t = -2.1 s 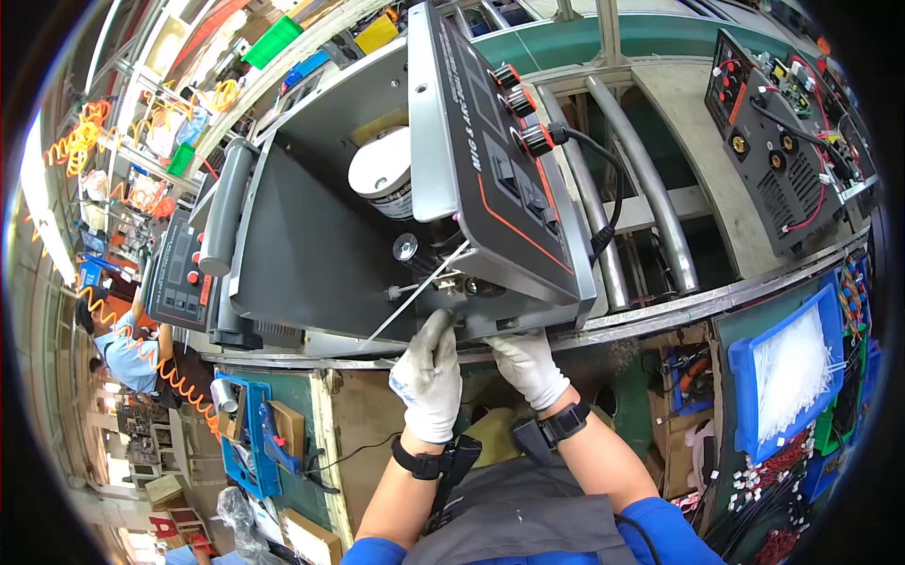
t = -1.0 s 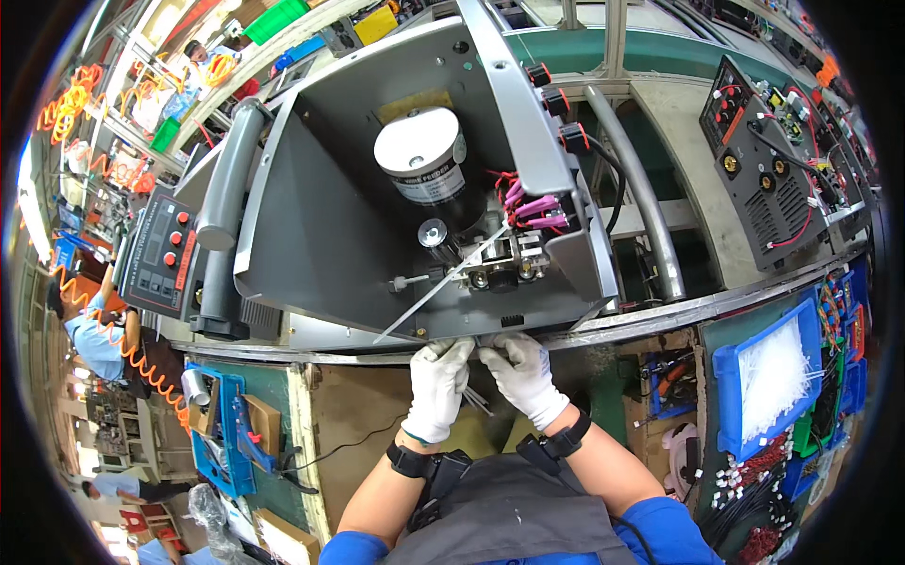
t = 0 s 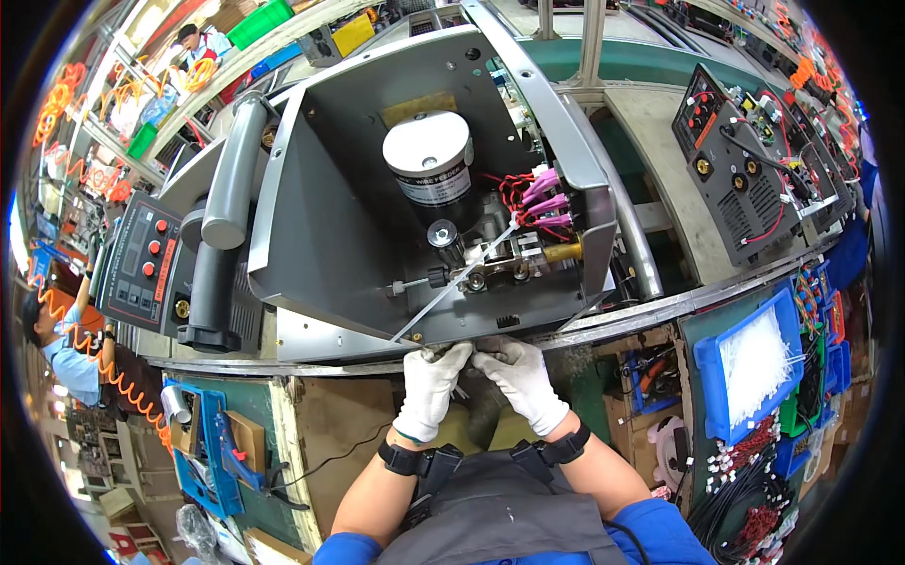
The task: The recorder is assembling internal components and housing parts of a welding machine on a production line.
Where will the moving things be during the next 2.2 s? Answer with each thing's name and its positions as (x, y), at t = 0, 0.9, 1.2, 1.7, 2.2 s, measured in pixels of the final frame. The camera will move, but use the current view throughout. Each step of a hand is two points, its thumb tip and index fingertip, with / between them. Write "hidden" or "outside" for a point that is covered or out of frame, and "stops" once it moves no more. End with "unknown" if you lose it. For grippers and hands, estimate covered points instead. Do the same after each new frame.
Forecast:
left hand: (465, 347)/(470, 347) (483, 347)/(483, 341) (492, 322)/(491, 320) (505, 313)/(511, 310) (492, 341)/(487, 348)
right hand: (475, 360)/(470, 349) (493, 360)/(493, 353) (507, 338)/(498, 324) (519, 331)/(508, 313) (509, 304)/(498, 303)

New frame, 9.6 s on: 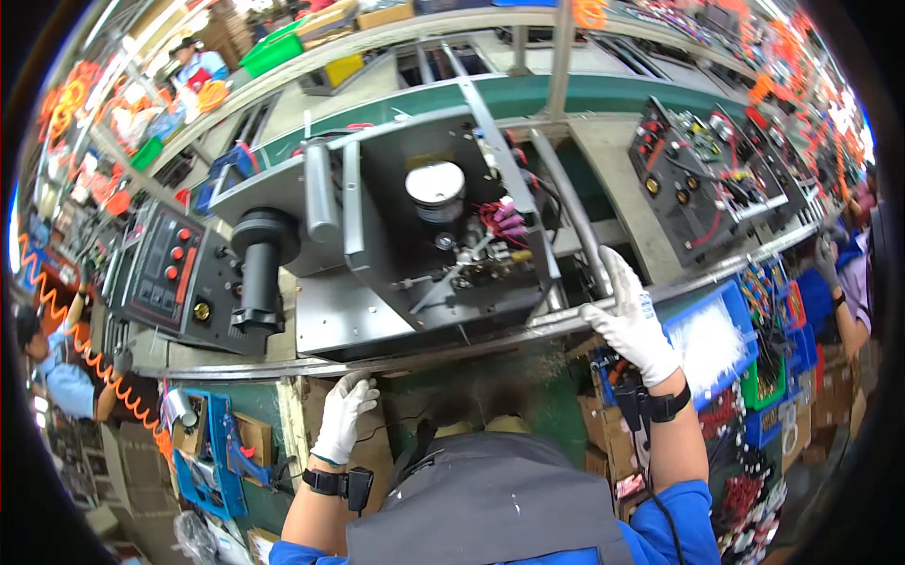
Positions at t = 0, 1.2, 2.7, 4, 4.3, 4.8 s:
open gray welding machine chassis: (393, 240) (368, 192) (389, 191) (413, 197) (404, 202) (383, 202)
left hand: (364, 383)/(364, 374) (316, 297)/(299, 261) (295, 283)/(289, 256) (285, 282)/(284, 264) (286, 281)/(286, 264) (295, 278)/(285, 256)
right hand: (588, 312)/(609, 253) (524, 122)/(534, 120) (495, 102)/(497, 98) (488, 102)/(492, 102) (494, 100)/(497, 93) (502, 100)/(505, 94)

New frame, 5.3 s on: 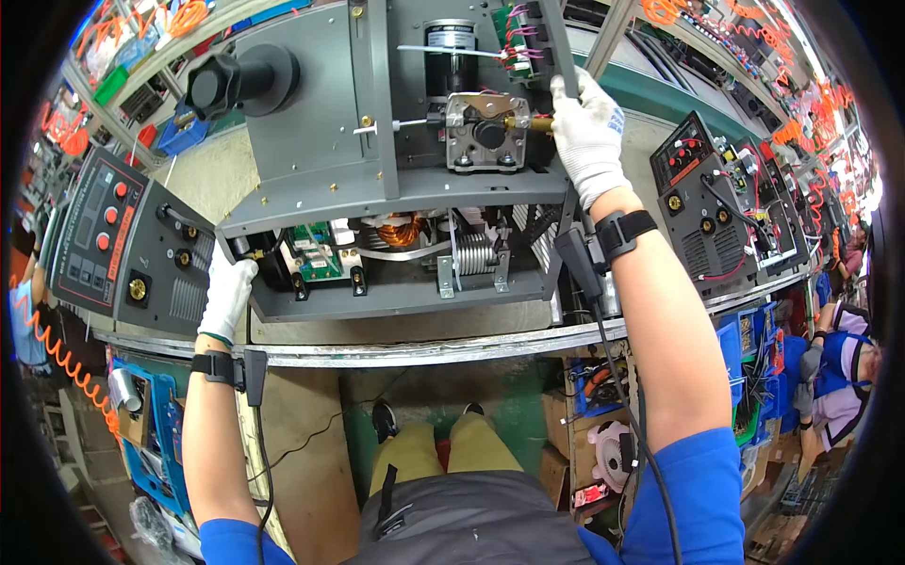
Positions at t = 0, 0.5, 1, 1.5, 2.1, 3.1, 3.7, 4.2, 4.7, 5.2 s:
open gray welding machine chassis: (396, 167) (391, 156) (408, 161) (426, 194) (398, 198) (401, 199) (397, 196) (415, 197) (436, 206) (410, 212)
left hand: (248, 265)/(239, 230) (261, 282)/(251, 257) (301, 310)/(280, 265) (324, 325)/(311, 285) (318, 322)/(303, 292) (327, 324)/(310, 291) (322, 327)/(308, 291) (322, 325)/(308, 291) (320, 328)/(320, 322) (307, 336)/(300, 324)
right hand: (552, 81)/(554, 70) (563, 107)/(565, 88) (604, 173)/(615, 157) (619, 244)/(632, 228) (607, 256)/(621, 237) (608, 251)/(619, 233) (612, 252)/(622, 236) (621, 242)/(627, 229) (614, 255)/(617, 245) (601, 270)/(607, 251)

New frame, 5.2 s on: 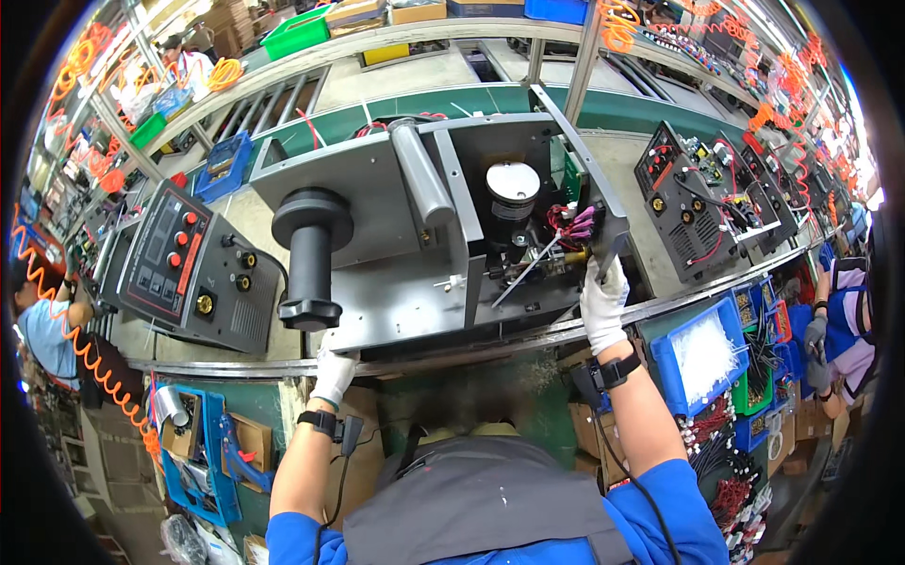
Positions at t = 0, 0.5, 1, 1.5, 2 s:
open gray welding machine chassis: (441, 233) (438, 228) (462, 213) (462, 197) (400, 211)
left hand: (355, 346)/(349, 336) (357, 354)/(356, 345) (352, 303)/(353, 297) (367, 306)/(364, 304) (313, 289)/(312, 291)
right hand: (593, 261)/(596, 246) (588, 255)/(593, 245) (613, 273)/(619, 268) (596, 228)/(597, 225) (520, 263)/(544, 211)

